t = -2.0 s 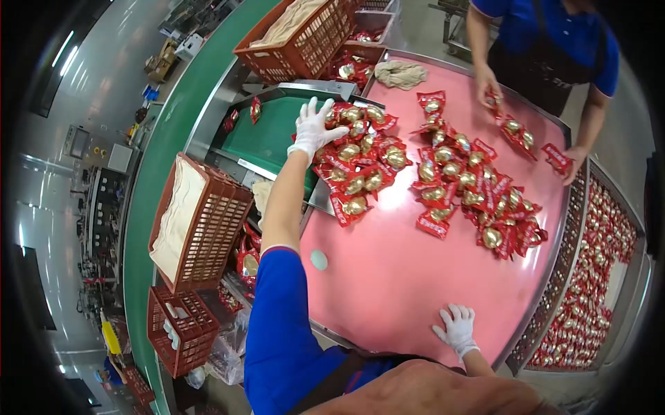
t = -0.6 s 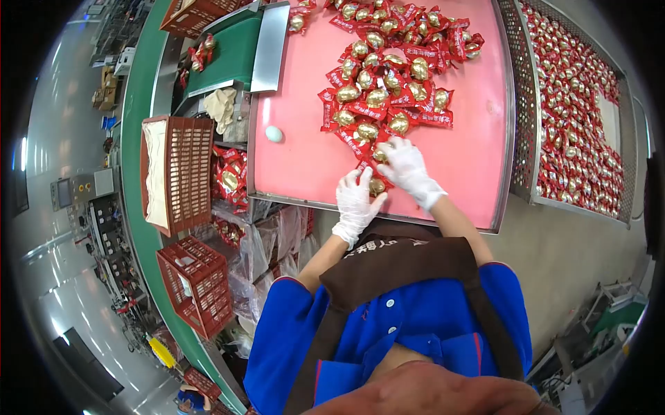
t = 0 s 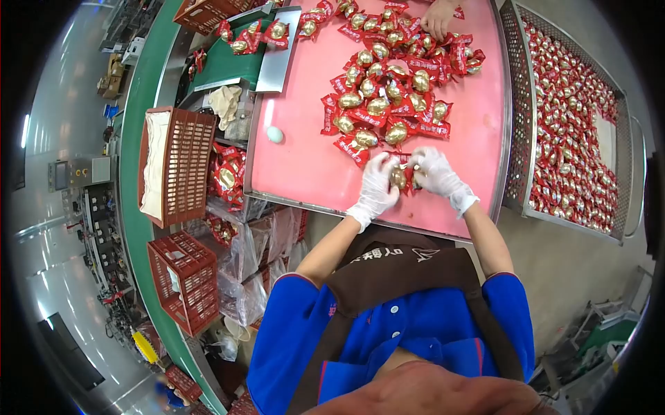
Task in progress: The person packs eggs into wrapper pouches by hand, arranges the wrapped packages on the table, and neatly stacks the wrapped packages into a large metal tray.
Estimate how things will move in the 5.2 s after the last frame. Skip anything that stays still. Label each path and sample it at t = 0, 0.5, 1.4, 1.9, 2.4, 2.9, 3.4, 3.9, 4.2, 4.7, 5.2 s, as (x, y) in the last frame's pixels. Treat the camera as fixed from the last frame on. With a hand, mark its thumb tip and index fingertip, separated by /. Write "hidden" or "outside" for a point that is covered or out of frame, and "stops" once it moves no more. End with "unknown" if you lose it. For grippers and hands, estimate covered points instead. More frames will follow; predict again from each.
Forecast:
row of red-wrapped egg packets: (405, 174) (407, 170) (407, 170) (413, 176) (410, 175) (546, 156) (627, 185) (618, 172) (620, 171) (619, 169) hidden
left hand: (394, 180)/(394, 156) (359, 154)/(358, 138) (346, 158)/(338, 139) (391, 199)/(391, 171) (382, 183)/(392, 161) (498, 148)/(525, 129) (613, 179)/(621, 171) (604, 177)/(608, 164) (608, 180)/(612, 165) (577, 150)/(578, 136) (391, 113)/(371, 93)
right hand: (419, 176)/(410, 164) (431, 151)/(427, 140) (467, 154)/(478, 158) (433, 191)/(443, 168) (412, 191)/(413, 168) (542, 168)/(544, 150) (618, 191)/(624, 181) (615, 184)/(615, 170) (613, 182)/(616, 168) (599, 154)/(600, 139) (418, 118)/(417, 91)

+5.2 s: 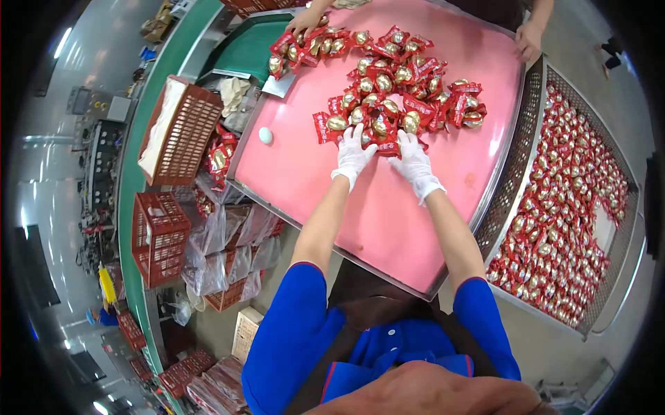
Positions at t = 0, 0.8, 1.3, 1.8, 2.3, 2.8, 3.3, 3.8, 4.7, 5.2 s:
row of red-wrapped egg packets: (382, 140) (382, 178) (397, 189) (378, 182) (388, 181) (384, 185) (480, 193) (612, 263) (603, 248) (607, 248)
left hand: (371, 146)/(357, 122) (363, 127)/(348, 103) (339, 162)/(335, 140) (352, 197)/(356, 171) (366, 200)/(372, 170) (363, 195)/(374, 175) (451, 196)/(474, 175) (605, 266)/(615, 249) (599, 261)/(604, 239) (593, 272)/(598, 253)
right hand: (394, 158)/(401, 132) (387, 132)/(377, 125) (429, 185)/(435, 180) (405, 135)/(409, 116) (412, 206)/(422, 176) (397, 201)/(391, 180) (490, 213)/(498, 192) (610, 274)/(621, 265) (603, 262)/(609, 247) (601, 242)/(605, 230)

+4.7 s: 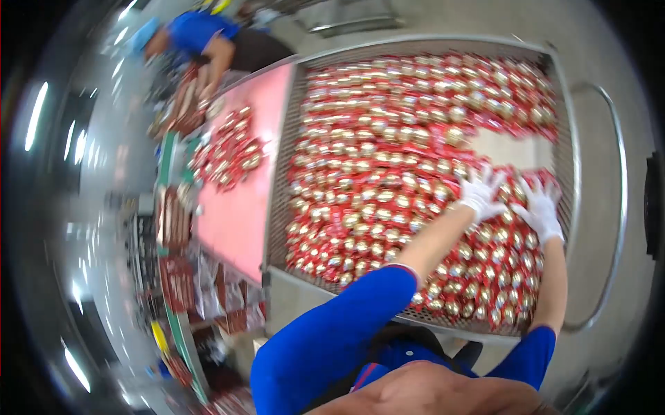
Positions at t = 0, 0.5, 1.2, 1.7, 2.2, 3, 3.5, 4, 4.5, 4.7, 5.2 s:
row of red-wrapped egg packets: (507, 187) (460, 187) hidden hidden hidden hidden hidden hidden hidden hidden hidden
row of red-wrapped egg packets: hidden hidden (229, 177) (227, 219) (229, 218) (230, 213) (227, 214) (231, 215) (233, 215) (235, 216) (223, 210)
left hand: (503, 211)/(500, 172) (338, 239)/(342, 212) (224, 183)/(226, 174) (226, 215)/(222, 218) (236, 229)/(230, 214) (218, 196)/(213, 188) (229, 231)/(218, 219) (232, 228)/(225, 213) (232, 225)/(226, 211) (232, 226)/(226, 213) (219, 222)/(210, 209)
right hand: (515, 208)/(523, 178) (435, 184)/(440, 163) (230, 177)/(229, 171) (232, 215)/(229, 214) (240, 182)/(237, 179) (244, 199)/(240, 192) (235, 208)/(233, 201) (240, 187)/(243, 183) (242, 224)/(231, 210) (244, 225)/(234, 210) (224, 216)/(213, 205)

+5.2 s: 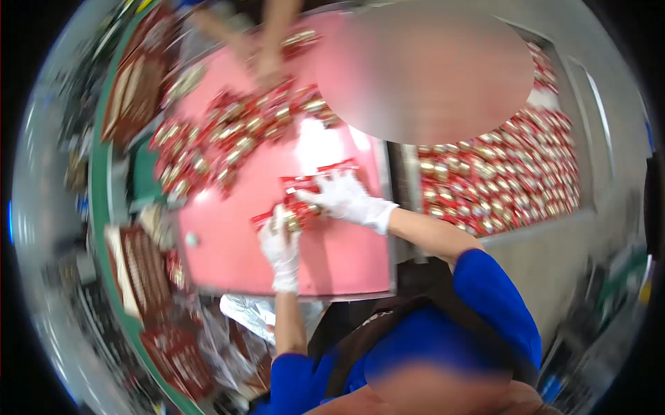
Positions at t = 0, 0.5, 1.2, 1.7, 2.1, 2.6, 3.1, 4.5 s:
row of red-wrapped egg packets: (304, 202) (548, 126) (547, 110) (545, 111) (541, 103) hidden hidden hidden
row of red-wrapped egg packets: hidden hidden hidden hidden hidden hidden (247, 147) (288, 207)
left hand: (295, 228)/(280, 207) (542, 131)/(549, 111) (547, 121)/(544, 104) (552, 122)/(542, 104) (540, 124)/(529, 106) (308, 223)/(286, 217) (247, 155)/(223, 146) (363, 285)/(337, 283)
right hand: (321, 209)/(298, 192) (555, 139)/(559, 115) (557, 122)/(553, 105) (551, 124)/(549, 105) (539, 111)/(538, 96) (406, 165)/(386, 143) (275, 141)/(263, 130) (313, 199)/(290, 194)

